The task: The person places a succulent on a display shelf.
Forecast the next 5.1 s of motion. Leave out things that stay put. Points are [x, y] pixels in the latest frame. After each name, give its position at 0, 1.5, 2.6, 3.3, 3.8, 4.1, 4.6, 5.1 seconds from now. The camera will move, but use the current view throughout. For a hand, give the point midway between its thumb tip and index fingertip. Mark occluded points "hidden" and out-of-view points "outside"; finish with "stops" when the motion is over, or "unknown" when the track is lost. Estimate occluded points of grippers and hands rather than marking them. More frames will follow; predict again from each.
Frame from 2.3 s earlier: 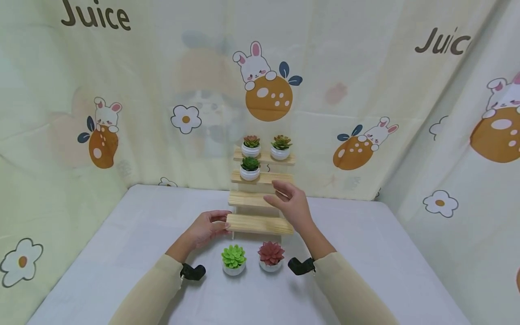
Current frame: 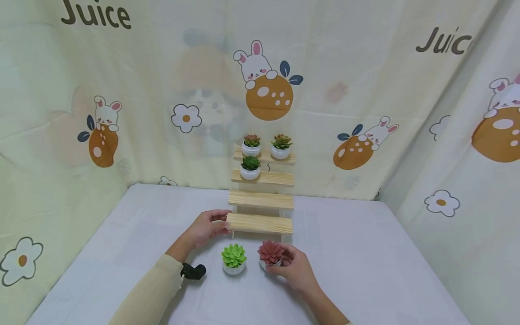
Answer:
red succulent in white pot: [271, 255] [273, 252] [273, 230] [275, 213] [277, 200] [280, 189] [280, 175] [280, 170]
right hand: [278, 254] [278, 250] [281, 229] [283, 213] [284, 199] [286, 189] [285, 175] [285, 171]

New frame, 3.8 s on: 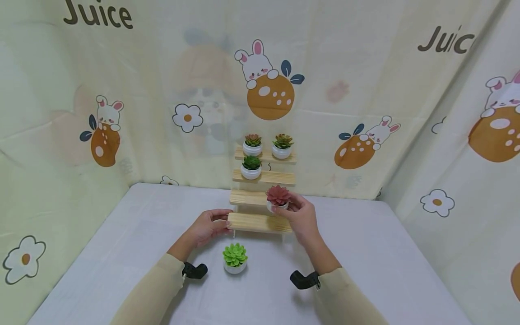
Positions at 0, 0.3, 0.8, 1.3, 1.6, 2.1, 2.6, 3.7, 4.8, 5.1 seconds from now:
red succulent in white pot: [278, 200] [281, 189] [281, 174] [281, 169] stops
right hand: [285, 199] [287, 189] [286, 175] [286, 170] [287, 169] [287, 169] [293, 175] [258, 242] [243, 255] [241, 255]

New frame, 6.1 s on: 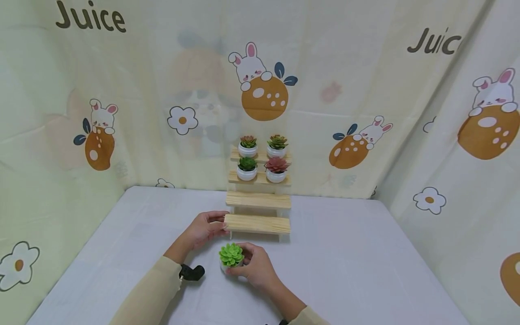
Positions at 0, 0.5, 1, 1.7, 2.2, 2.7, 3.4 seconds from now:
bright green succulent in white pot: [232, 258] [232, 258] [231, 258] [243, 226] [246, 205] [247, 193] [246, 191]
right hand: [238, 256] [238, 256] [239, 255] [250, 223] [253, 202] [252, 192] [252, 191]

